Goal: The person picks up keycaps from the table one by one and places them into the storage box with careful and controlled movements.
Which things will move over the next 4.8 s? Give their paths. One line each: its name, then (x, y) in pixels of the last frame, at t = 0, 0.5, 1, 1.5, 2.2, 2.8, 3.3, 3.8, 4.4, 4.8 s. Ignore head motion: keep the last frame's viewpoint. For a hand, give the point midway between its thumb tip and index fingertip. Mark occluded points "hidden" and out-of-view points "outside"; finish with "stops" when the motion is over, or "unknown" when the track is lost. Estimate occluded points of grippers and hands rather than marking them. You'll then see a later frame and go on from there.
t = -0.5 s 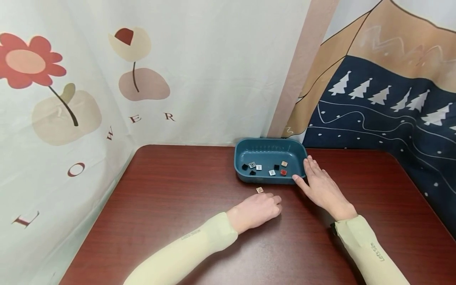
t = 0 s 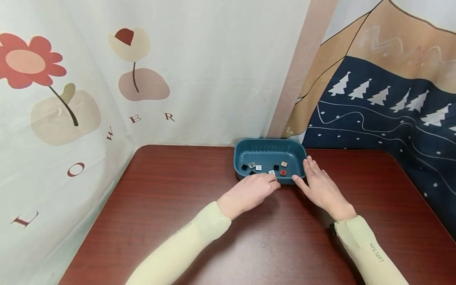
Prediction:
white keycap: hidden hidden (267, 164) (266, 168) (266, 173) stops
left hand: (268, 190) (265, 171) (263, 165) (262, 168) (262, 164) (263, 171) (267, 189) (263, 202) (253, 199) (247, 202)

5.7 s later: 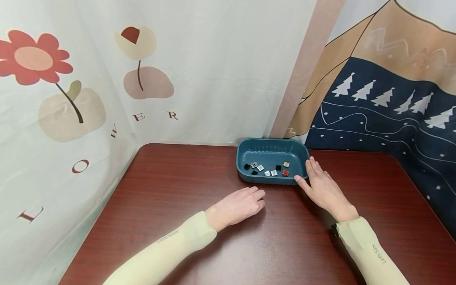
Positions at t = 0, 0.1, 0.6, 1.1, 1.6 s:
left hand: (250, 204) (252, 203) (258, 184) (251, 165) unknown

